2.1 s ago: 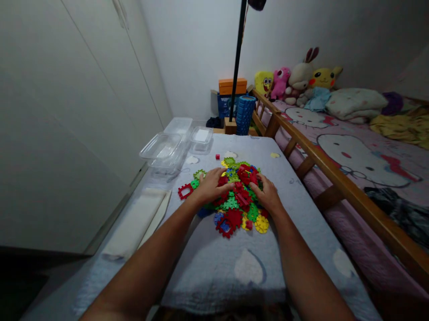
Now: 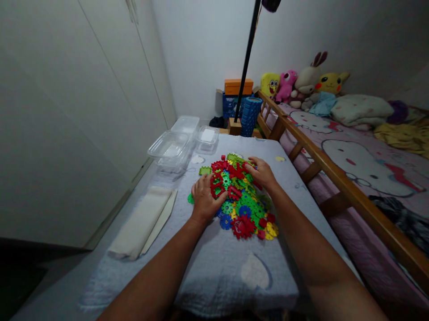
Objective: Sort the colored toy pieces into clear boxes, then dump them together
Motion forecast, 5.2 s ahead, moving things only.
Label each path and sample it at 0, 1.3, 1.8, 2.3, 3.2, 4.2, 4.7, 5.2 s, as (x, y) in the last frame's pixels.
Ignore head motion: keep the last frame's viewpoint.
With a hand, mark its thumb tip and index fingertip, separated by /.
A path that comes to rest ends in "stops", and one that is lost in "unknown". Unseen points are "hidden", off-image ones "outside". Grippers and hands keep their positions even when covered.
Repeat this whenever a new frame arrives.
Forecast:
left hand: (225, 192)/(214, 175) (224, 192)/(216, 170) (219, 186)/(210, 170) (229, 197)/(219, 175) (229, 194)/(226, 174) (223, 165)/(217, 159) (225, 169)/(225, 171) (231, 179)/(231, 178)
right hand: (244, 165)/(245, 159) (232, 187)/(228, 171) (246, 185)/(243, 175) (252, 234)/(255, 196) (240, 185)/(249, 168) (236, 223)/(233, 186) (239, 199)/(238, 179) (242, 187)/(244, 172)

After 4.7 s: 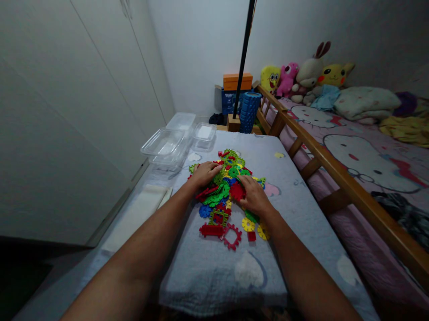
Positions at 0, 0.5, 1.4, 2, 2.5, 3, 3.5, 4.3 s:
pile of colorful plastic toy pieces: (226, 190) (227, 192) (229, 194) (229, 192) (227, 189) (229, 187) (227, 181) (226, 182)
left hand: (221, 166)/(221, 169) (227, 176)/(227, 175) (212, 237)/(209, 191) (227, 222)/(223, 182) (226, 203)/(219, 175) (210, 188)/(197, 171) (224, 188)/(215, 168) unknown
right hand: (236, 197)/(235, 176) (238, 184)/(240, 169) (240, 157)/(240, 157) unknown

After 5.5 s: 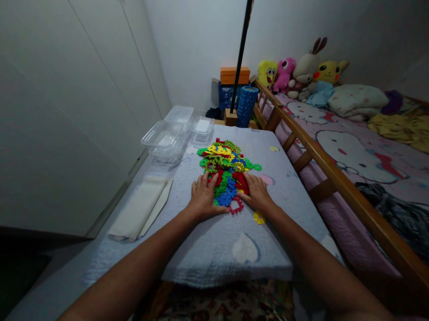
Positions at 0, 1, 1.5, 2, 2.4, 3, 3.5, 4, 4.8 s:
pile of colorful plastic toy pieces: (225, 171) (224, 173) (226, 174) (227, 173) (227, 175) (227, 178) (225, 180) (226, 181) (221, 182)
left hand: (227, 209)/(217, 175) (219, 160)/(215, 155) (220, 169)/(219, 162) (218, 207)/(216, 179) (219, 181)/(219, 170) (219, 162)/(217, 152) (206, 167)/(201, 159) (210, 167)/(207, 160) (206, 162)/(206, 160)
right hand: (237, 192)/(241, 173) (232, 189)/(243, 167) (231, 175)/(239, 158) (234, 155)/(235, 149) (232, 157)/(233, 155) (235, 172)/(233, 174) (222, 146)/(225, 142) unknown

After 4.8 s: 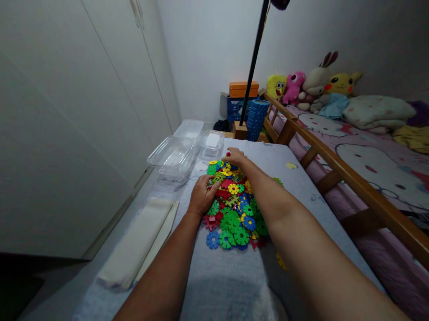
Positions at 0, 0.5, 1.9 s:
pile of colorful plastic toy pieces: (233, 205) (240, 208) (245, 210)
right hand: (223, 161)/(227, 151) (230, 177)/(233, 177) (269, 181)/(267, 178)

